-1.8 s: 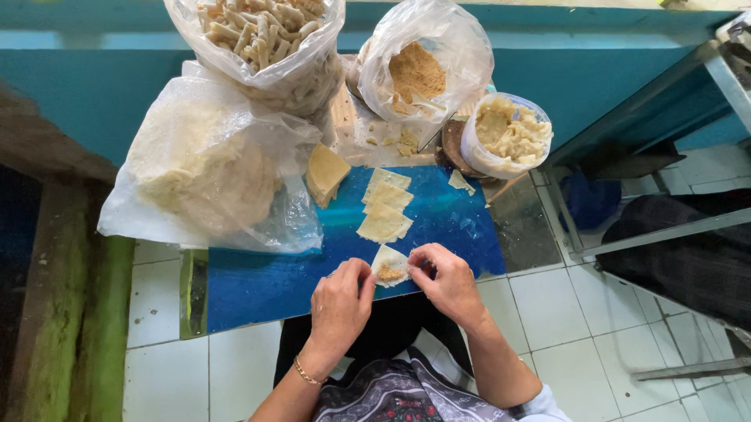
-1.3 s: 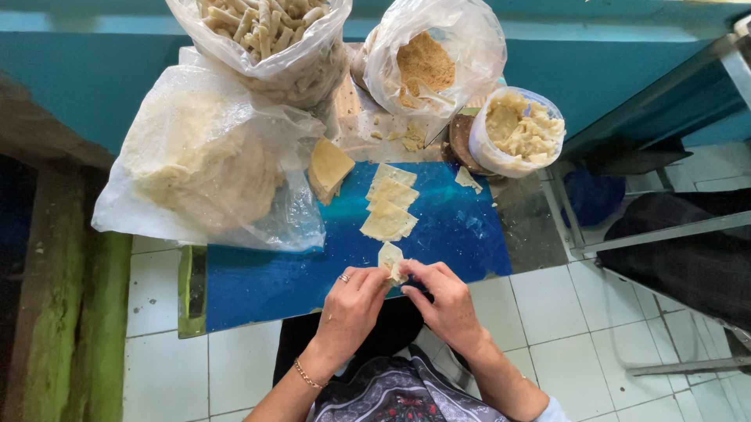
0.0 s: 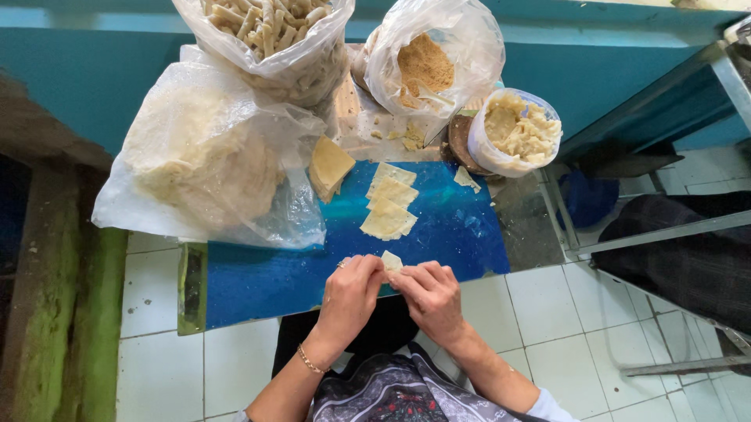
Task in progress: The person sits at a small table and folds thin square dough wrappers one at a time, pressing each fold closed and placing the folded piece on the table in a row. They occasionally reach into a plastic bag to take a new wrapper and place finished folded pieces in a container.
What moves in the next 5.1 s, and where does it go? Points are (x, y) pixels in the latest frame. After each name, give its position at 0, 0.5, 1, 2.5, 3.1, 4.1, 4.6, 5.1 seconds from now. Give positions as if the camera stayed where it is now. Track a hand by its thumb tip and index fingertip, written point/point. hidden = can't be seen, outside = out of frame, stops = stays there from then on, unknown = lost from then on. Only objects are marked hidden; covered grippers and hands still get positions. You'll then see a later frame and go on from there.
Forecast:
small white plastic spoon: (435, 97) (435, 97) (435, 97) (435, 97) hidden (438, 71) (403, 208) (407, 201)
left hand: (382, 271)/(378, 271) (384, 274)/(379, 275) (384, 273)/(383, 272) (379, 249)/(374, 243) (393, 261)/(390, 240) (385, 255)/(382, 244) (379, 237)/(380, 219) (370, 237)/(372, 220)
right hand: (396, 285)/(393, 278) (395, 279)/(395, 271) (396, 270)/(398, 264) (399, 221)/(396, 215) (447, 85)/(440, 73) (450, 72)/(449, 72) (419, 206)/(418, 202) (428, 198)/(425, 193)

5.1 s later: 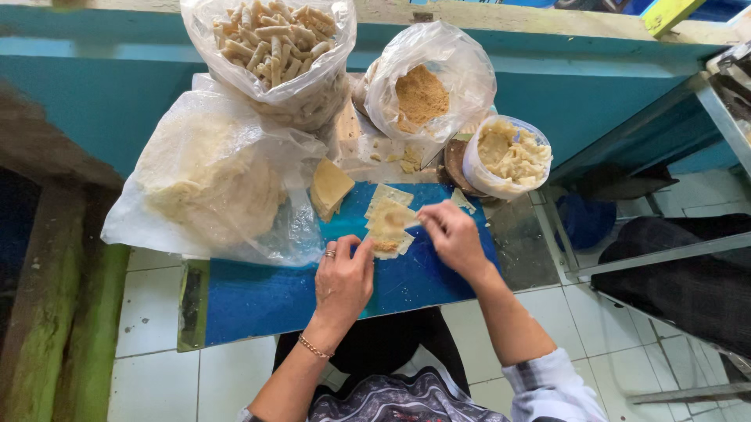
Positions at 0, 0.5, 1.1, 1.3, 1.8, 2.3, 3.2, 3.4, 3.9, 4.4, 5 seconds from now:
thin dough wrapper: (388, 243) (388, 243) (388, 243) (386, 242) (396, 263) (394, 264) (390, 264) (391, 263) (394, 261) (398, 265) (399, 272)
small white plastic spoon: (405, 220) (426, 102) stops
left hand: (369, 256)/(370, 239) (363, 252)/(358, 243) (360, 242)/(358, 239) (368, 243)/(363, 239) (380, 262)/(376, 261) (389, 287)/(393, 269) (383, 270)/(380, 262) (390, 291)/(390, 280) (391, 270)/(387, 272) (387, 278)/(394, 273) (385, 284)/(395, 271)
right hand: (425, 218)/(423, 213) (434, 112)/(439, 92) (405, 239)/(415, 228) (404, 236)/(409, 234) (412, 252)/(414, 249) (403, 292)/(403, 265) (396, 284)/(398, 275) (398, 277)/(399, 273) (398, 275)/(401, 272) (504, 185)/(512, 170) (419, 266)/(390, 252)

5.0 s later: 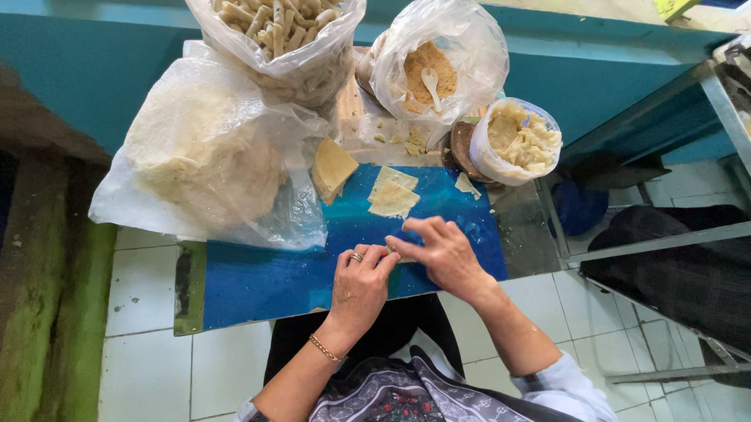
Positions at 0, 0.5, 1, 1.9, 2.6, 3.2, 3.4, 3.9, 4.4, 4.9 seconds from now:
thin dough wrapper: (402, 258) (396, 247) (394, 243) hidden hidden hidden hidden hidden hidden hidden
small white plastic spoon: (432, 86) (432, 86) (432, 86) (431, 78) (438, 81) (404, 192) (403, 189) (410, 138) (417, 88) (417, 88)
left hand: (385, 269)/(396, 256) (387, 253)/(390, 250) (390, 253)/(389, 239) (268, 14)/(265, 8) (408, 247)/(403, 209) (379, 224)/(386, 201) (379, 216)/(393, 193) (385, 225)/(387, 197) (377, 209)/(367, 208) (387, 205)/(378, 198)
right hand: (420, 251)/(391, 237) (401, 260)/(403, 253) (406, 246)/(402, 239) (426, 89)/(443, 87) (448, 76)/(446, 81) (416, 190)/(419, 189) (415, 188)/(415, 184) (455, 106)/(457, 116) (415, 191)/(421, 189) (404, 196)/(409, 190)

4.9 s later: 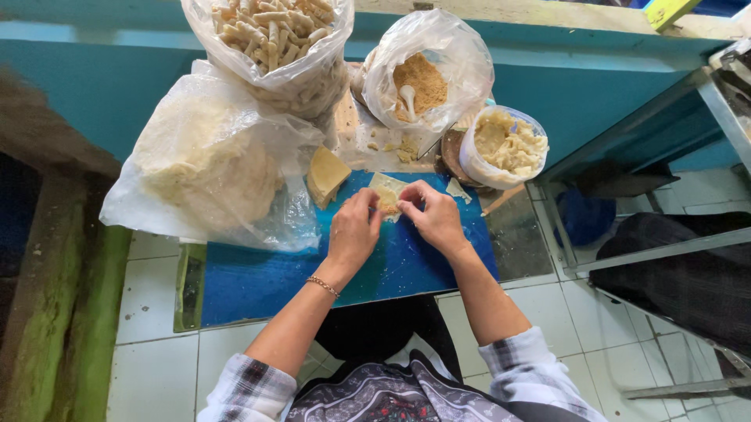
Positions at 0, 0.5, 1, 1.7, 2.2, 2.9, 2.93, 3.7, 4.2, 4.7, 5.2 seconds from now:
thin dough wrapper: (388, 205) (386, 201) (393, 233) (391, 255) (390, 256) (391, 248) (391, 248) (392, 270) (397, 270) stops
thin dough wrapper: (387, 184) (387, 184) (388, 199) (393, 201) (389, 200) (377, 180) stops
left hand: (383, 211)/(374, 204) (378, 209)/(380, 206) (366, 204)/(371, 198) (376, 199)/(379, 194) (369, 184)/(372, 182) (393, 269)/(392, 264) (391, 268)/(392, 263) (384, 287)/(390, 280) (391, 280)/(388, 280) (391, 279)/(387, 279) (391, 269)/(392, 269)
right hand: (399, 202)/(404, 196) (394, 217)/(389, 206) (407, 248)/(400, 242) (396, 265)/(401, 258) (394, 262)/(397, 258) (395, 261)/(397, 254) (395, 260)/(398, 254) (402, 276)/(404, 275) (399, 285)/(403, 281) (399, 286)/(402, 278) (410, 281)/(402, 265)

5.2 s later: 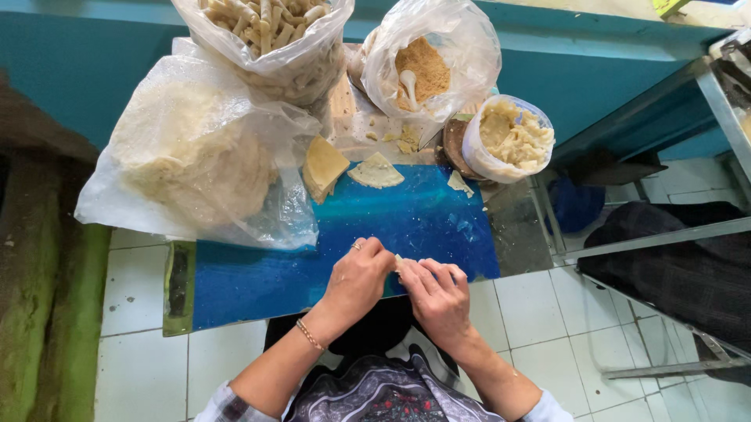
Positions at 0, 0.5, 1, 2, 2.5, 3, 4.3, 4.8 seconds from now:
thin dough wrapper: (375, 172) (375, 172) (375, 172) (383, 216) (373, 244) (378, 248) stops
small white plastic spoon: (410, 86) (410, 86) (410, 86) (424, 86) (430, 86) (444, 85) (453, 89) (407, 76)
left hand: (389, 264)/(390, 264) (395, 263)/(400, 246) (286, 50)/(285, 39) (378, 256)/(389, 236) (375, 277)/(377, 261) (377, 278)/(378, 263) (363, 271)/(366, 249) (358, 253)/(351, 254)
right hand: (409, 277)/(401, 261) (409, 254)/(408, 243) (419, 84)/(420, 81) (428, 87)/(419, 85) (445, 83)/(445, 83) (460, 82)/(456, 80) (476, 90)/(471, 88) (403, 246)/(409, 239)

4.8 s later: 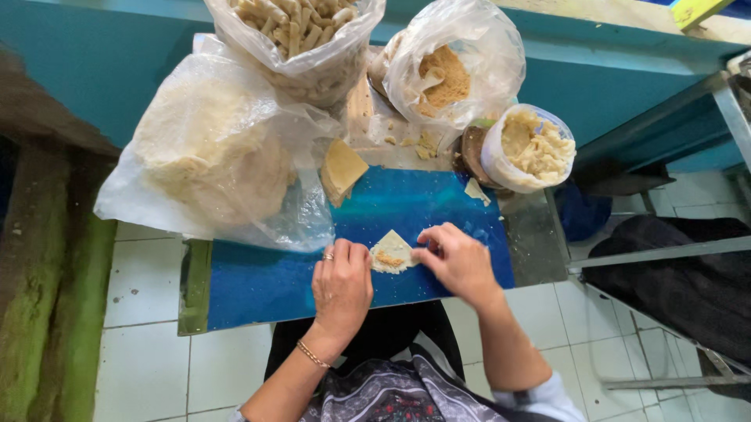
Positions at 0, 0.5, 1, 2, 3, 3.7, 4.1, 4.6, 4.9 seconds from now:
thin dough wrapper: (391, 253) (390, 252) (390, 247) (391, 250) (389, 243) (384, 238) hidden hidden hidden
left hand: (371, 257)/(364, 258) (364, 258)/(359, 257) (386, 261)/(381, 257) (385, 257)/(379, 253) (382, 257)/(383, 254) (377, 246)/(380, 232) (376, 245)/(382, 233) (383, 245)/(387, 235) (352, 218)/(356, 211)
right hand: (416, 252)/(422, 244) (413, 258)/(418, 254) (400, 264)/(401, 253) (399, 269)/(396, 260) (396, 257)/(390, 249) (397, 256)/(393, 236) (388, 107)/(385, 103) (342, 170)/(357, 161) (357, 161)/(358, 156)

